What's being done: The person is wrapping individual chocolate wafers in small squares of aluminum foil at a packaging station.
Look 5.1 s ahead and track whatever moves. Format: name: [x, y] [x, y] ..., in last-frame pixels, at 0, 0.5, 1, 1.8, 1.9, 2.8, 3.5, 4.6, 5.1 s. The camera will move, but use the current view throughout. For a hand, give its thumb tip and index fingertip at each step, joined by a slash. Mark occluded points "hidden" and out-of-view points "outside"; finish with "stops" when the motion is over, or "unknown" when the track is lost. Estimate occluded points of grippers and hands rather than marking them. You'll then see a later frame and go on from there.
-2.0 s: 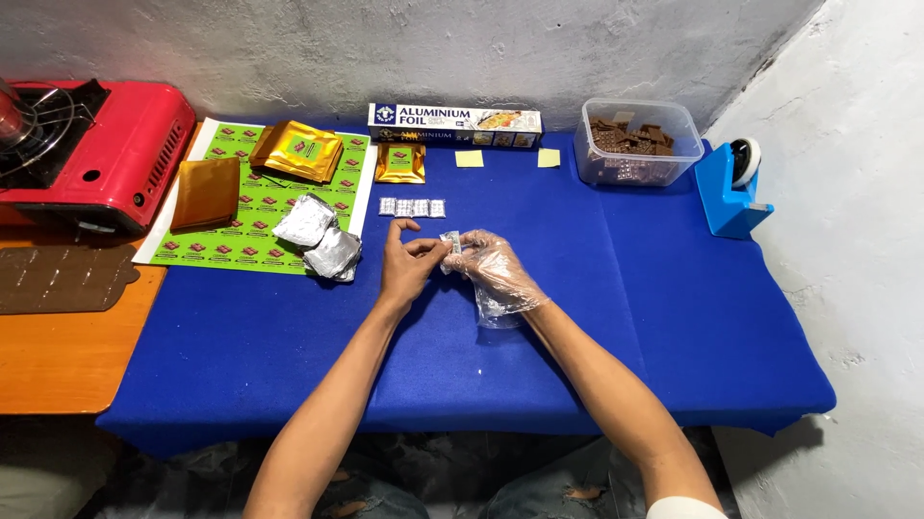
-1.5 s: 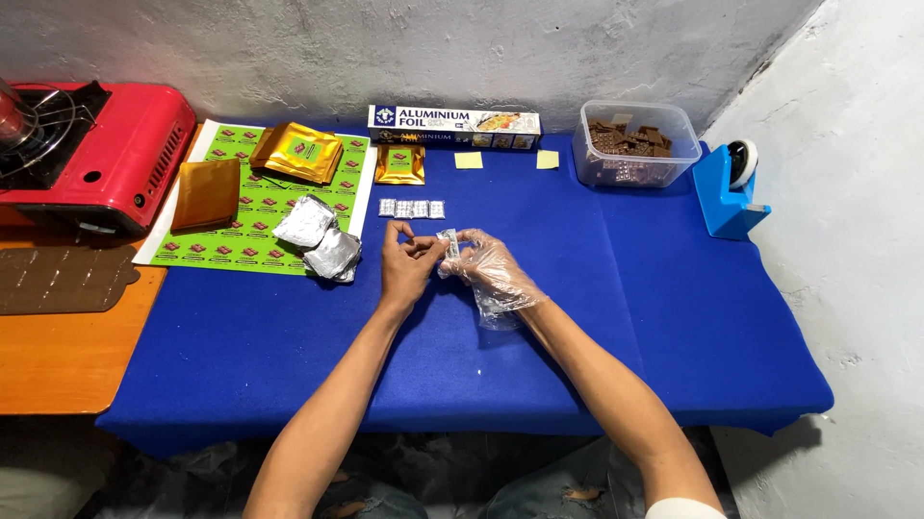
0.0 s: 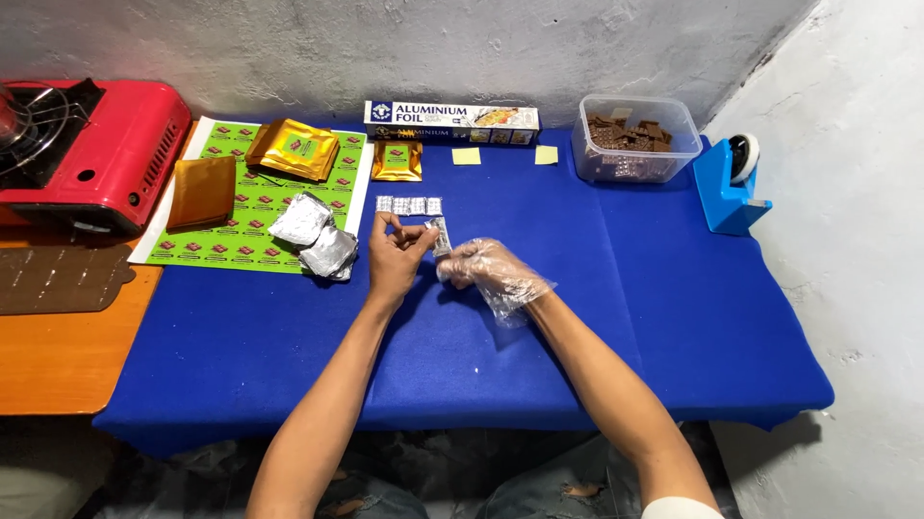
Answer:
small foil-wrapped chocolate wafer: [439, 236] [445, 241] [436, 238] [447, 241] [446, 240] [454, 259] [455, 256] [464, 258] [465, 252]
left hand: [436, 230]/[398, 224] [445, 237]/[408, 228] [434, 233]/[398, 227] [445, 237]/[414, 231] [443, 237]/[411, 230] [454, 250]/[425, 235] [455, 250]/[423, 237] [467, 274]/[441, 245] [465, 254]/[470, 259]
right hand: [431, 265]/[440, 266] [442, 263]/[449, 267] [446, 254]/[445, 255] [444, 258]/[448, 264] [441, 260]/[449, 271] [454, 246]/[454, 251] [467, 237]/[468, 235] [459, 239]/[458, 244] [458, 235]/[456, 234]

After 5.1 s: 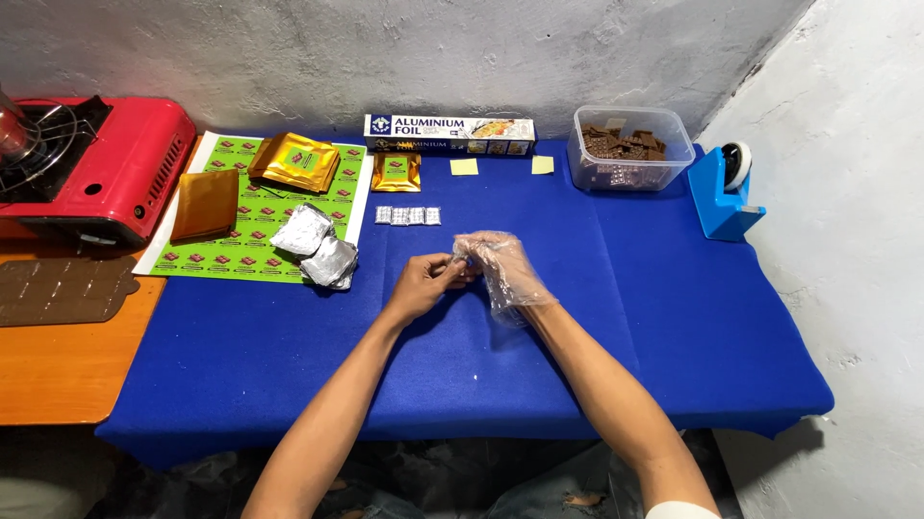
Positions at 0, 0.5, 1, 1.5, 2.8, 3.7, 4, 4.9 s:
small foil-wrapped chocolate wafer: [463, 259] [461, 257] [462, 257] [459, 258] [462, 260] [461, 258] [464, 258] [451, 242]
left hand: [464, 262]/[469, 266] [464, 265]/[469, 266] [468, 265]/[472, 269] [460, 258]/[464, 263] [468, 267]/[471, 274] [466, 266]/[471, 271] [466, 267]/[470, 274] [442, 247]/[429, 236]
right hand: [456, 242]/[454, 242] [457, 258]/[449, 267] [454, 223]/[457, 234] [455, 261]/[448, 256] [453, 257]/[459, 271] [459, 251]/[454, 259] [494, 206]/[498, 224] [461, 241]/[464, 238]

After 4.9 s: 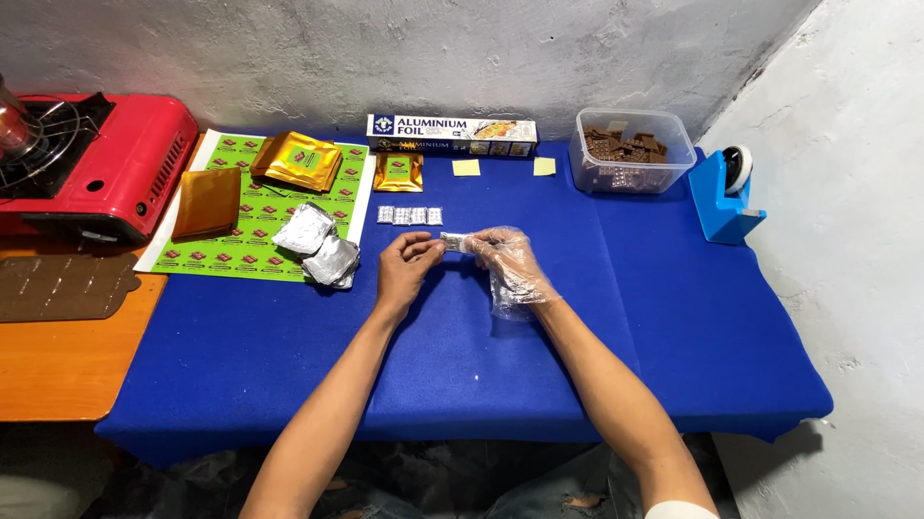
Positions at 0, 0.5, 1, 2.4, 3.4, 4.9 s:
left hand: [444, 247]/[431, 236] [444, 248]/[434, 239] [453, 251]/[450, 245] stops

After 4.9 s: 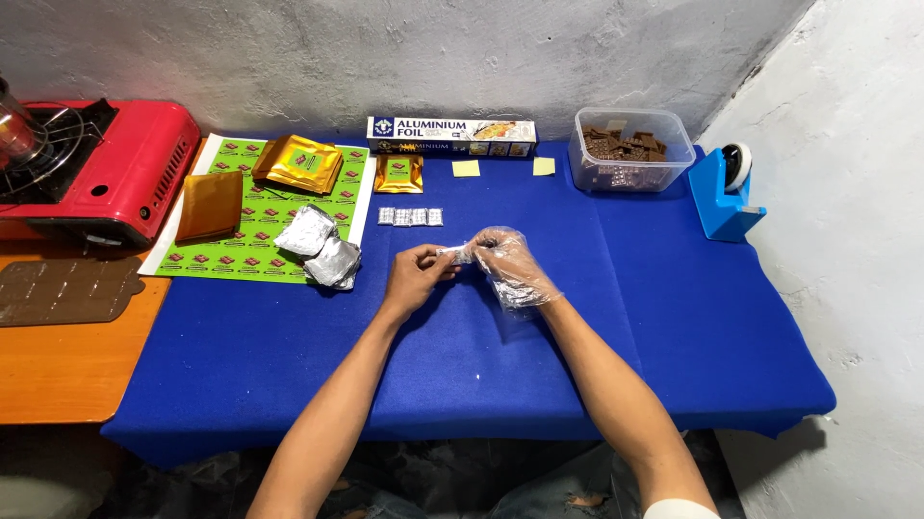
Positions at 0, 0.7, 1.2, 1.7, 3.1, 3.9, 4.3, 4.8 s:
right hand: [473, 246]/[465, 246] [472, 244]/[465, 244] [473, 258]/[463, 257] [468, 256]/[464, 257] [463, 242]/[461, 244] [461, 249]/[458, 240] [455, 259]/[449, 250] [455, 262]/[447, 252]

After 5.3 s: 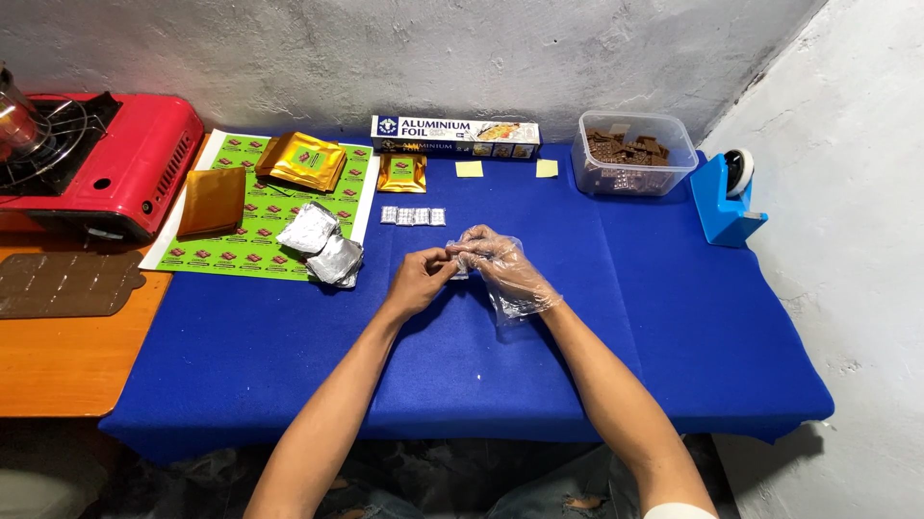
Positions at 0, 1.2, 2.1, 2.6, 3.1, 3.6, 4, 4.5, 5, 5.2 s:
small foil-wrapped chocolate wafer: [459, 264] [453, 257] [445, 248] [448, 256] [449, 256] [449, 256] [448, 259] [446, 256] [451, 247] [449, 248]
left hand: [458, 263]/[461, 262] [452, 255]/[450, 233] [443, 243]/[435, 221] [448, 242]/[449, 235] [443, 242]/[446, 242] [442, 246]/[446, 239] [440, 245]/[446, 244] [429, 237]/[443, 250] [441, 243]/[438, 235] [436, 242]/[435, 237]

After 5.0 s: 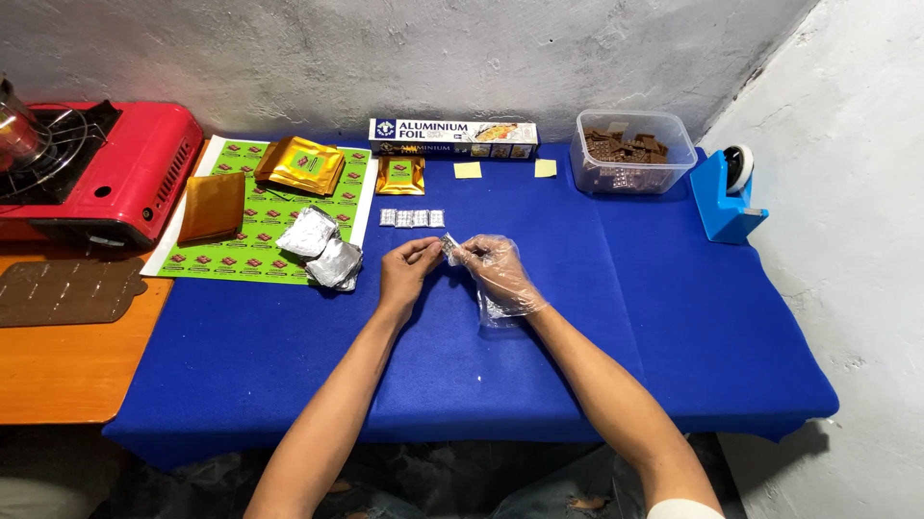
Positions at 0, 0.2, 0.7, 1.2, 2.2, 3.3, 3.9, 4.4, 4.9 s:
left hand: [440, 244]/[437, 237] [435, 243]/[435, 238] [432, 237]/[440, 240] [447, 247]/[445, 243] [443, 252]/[432, 232] [458, 269]/[445, 237] [458, 273]/[451, 244] stops

